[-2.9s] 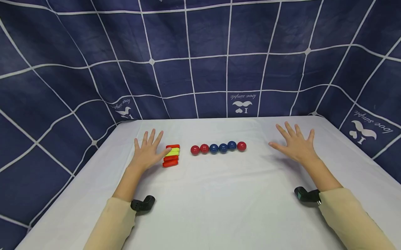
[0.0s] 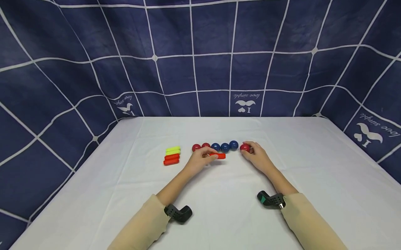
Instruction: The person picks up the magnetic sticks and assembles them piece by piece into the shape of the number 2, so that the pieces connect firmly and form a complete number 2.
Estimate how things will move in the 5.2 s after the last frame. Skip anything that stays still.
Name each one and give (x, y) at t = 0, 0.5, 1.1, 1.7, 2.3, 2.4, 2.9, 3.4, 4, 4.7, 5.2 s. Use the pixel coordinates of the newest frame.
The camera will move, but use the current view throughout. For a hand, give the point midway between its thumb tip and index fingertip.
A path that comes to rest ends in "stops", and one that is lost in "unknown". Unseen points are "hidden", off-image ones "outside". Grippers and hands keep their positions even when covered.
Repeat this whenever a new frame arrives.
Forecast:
red magnetic ball: (245, 148) (242, 151) (233, 158) (229, 160) (230, 160) (230, 160) (230, 160) (231, 161) (230, 160) (233, 160) (233, 159)
red magnetic ball: (196, 148) (196, 148) (196, 148) (196, 148) (196, 148) (196, 148) (196, 148) (196, 148) (197, 148) (203, 149) (207, 158)
left hand: (216, 155) (213, 158) (214, 159) (215, 160) (215, 161) (216, 162) (216, 162) (200, 145) (197, 148) (205, 151) (207, 159)
right hand: (242, 148) (238, 149) (231, 158) (228, 159) (226, 161) (227, 162) (227, 160) (227, 161) (226, 160) (229, 160) (230, 159)

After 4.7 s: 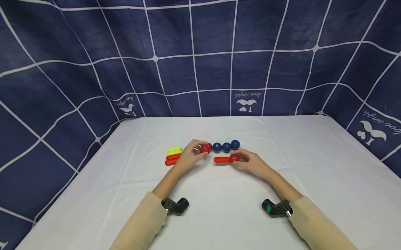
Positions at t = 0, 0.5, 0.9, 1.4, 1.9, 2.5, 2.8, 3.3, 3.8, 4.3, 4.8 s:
red magnetic ball: (204, 149) (208, 158) stops
yellow magnetic stick: (175, 149) (175, 149) (175, 149) (175, 149) (175, 149) (177, 148) (176, 146) (199, 143) (224, 162) (234, 173) (236, 171)
left hand: (206, 150) (208, 158) (208, 161) (203, 154) (176, 143) (173, 148) (172, 145) (198, 141) (223, 161) (233, 172) (234, 170)

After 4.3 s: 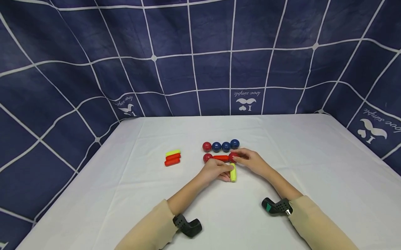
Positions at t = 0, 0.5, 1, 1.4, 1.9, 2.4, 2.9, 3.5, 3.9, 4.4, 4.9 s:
red magnetic ball: (207, 147) (207, 147) (207, 147) (207, 147) (206, 146) (205, 141) (223, 169) (226, 177) (227, 178) (233, 181) (235, 180)
left hand: (232, 172) (233, 170) (225, 156) (207, 143) (207, 145) (204, 140) (221, 171) (227, 179) (228, 181) (231, 185) (234, 183)

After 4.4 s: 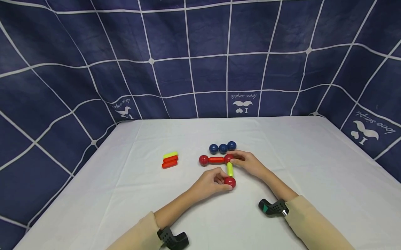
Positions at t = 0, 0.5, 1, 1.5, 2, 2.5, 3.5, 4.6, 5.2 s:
yellow magnetic stick: (170, 155) (170, 155) (170, 155) (170, 155) (174, 154) (172, 151) (215, 178) (219, 183) (218, 184)
left hand: (228, 186) (231, 184) (214, 166) (173, 150) (170, 154) (172, 150) (219, 180) (223, 184) (206, 167)

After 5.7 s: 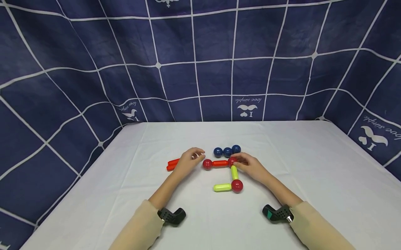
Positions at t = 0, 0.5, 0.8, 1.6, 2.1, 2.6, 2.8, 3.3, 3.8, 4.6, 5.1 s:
blue magnetic ball: (218, 152) (217, 150) (217, 151) (207, 175) (208, 183) stops
red magnetic stick: (174, 162) (174, 162) (174, 162) (174, 162) (174, 162) (174, 162) (174, 162) (174, 162) (174, 162) (174, 159) (187, 161)
left hand: (203, 156) (216, 150) (216, 151) (209, 177) (211, 189) (216, 190) (216, 189) (208, 176) (175, 156) (174, 160) (186, 161)

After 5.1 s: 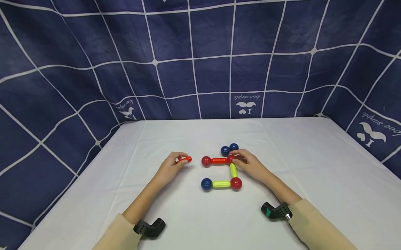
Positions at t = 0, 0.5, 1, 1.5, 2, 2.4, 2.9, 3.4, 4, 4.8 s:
yellow magnetic stick: (234, 170) (234, 170) (234, 170) (232, 163) stops
red magnetic stick: (185, 160) (194, 177) (197, 195) (201, 196) (208, 193) (208, 192) (209, 192) (209, 194) stops
left hand: (185, 160) (195, 178) (196, 193) (201, 192) (208, 184) (208, 183) (209, 182) (209, 185) (210, 182) (212, 182)
right hand: (229, 158) (225, 171) (219, 189) (219, 183) (220, 181) (221, 182) (221, 182) (219, 181) (219, 183) (236, 147)

